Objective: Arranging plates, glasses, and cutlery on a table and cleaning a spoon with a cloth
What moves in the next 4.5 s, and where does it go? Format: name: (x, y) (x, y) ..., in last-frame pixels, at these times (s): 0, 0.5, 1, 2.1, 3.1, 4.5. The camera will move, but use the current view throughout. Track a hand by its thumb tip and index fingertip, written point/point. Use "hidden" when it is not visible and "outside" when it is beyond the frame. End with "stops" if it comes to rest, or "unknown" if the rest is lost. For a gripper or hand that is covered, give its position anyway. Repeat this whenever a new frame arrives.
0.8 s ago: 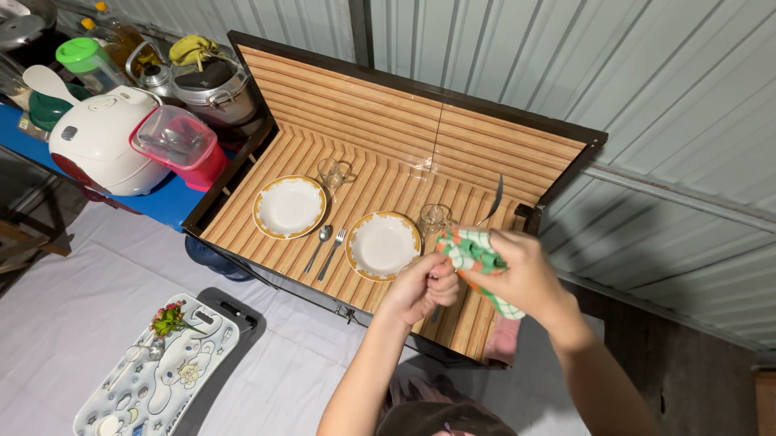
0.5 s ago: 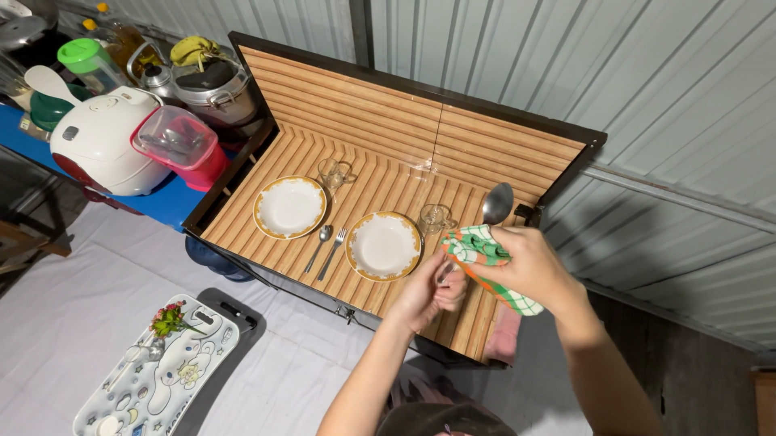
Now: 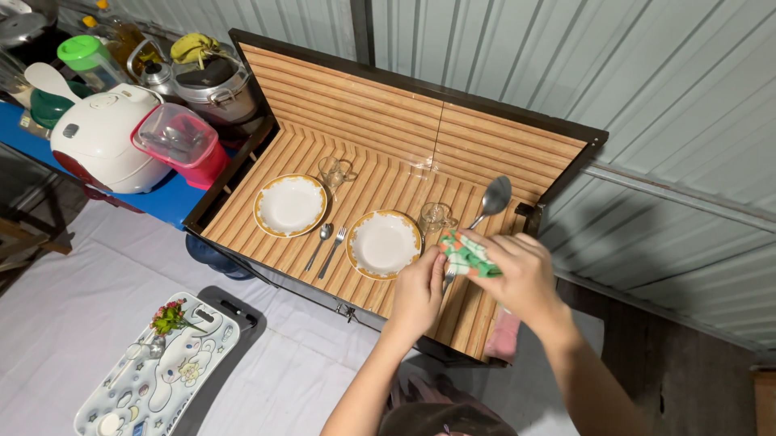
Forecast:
green, white and orange checked cloth: (470, 257) (532, 232) (506, 242) (479, 246) (516, 222) (511, 229)
left hand: (441, 256)/(448, 266) (432, 257)/(439, 266) (428, 255)/(434, 264) (452, 256)/(453, 270) (448, 266)/(449, 280) (460, 261)/(469, 277)
right hand: (459, 264)/(464, 239) (516, 228)/(543, 214) (487, 243)/(500, 222) (472, 255)/(477, 227) (503, 228)/(525, 218) (506, 242)/(511, 206)

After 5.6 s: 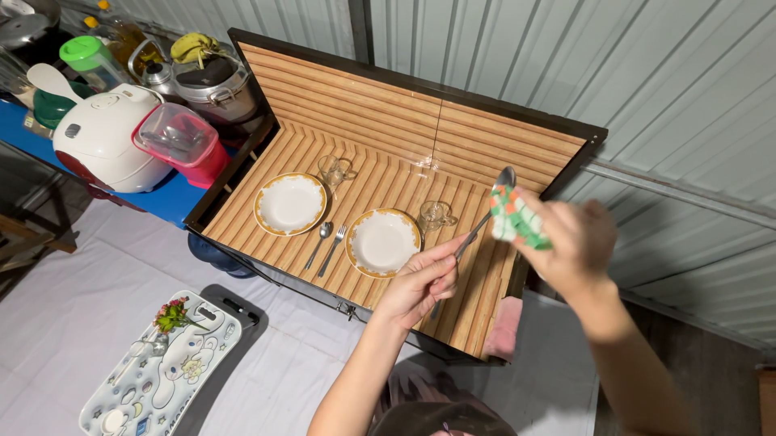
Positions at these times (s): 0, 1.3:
green, white and orange checked cloth: (517, 220) (501, 232)
right hand: (508, 230)/(521, 195) (487, 234)/(501, 207)

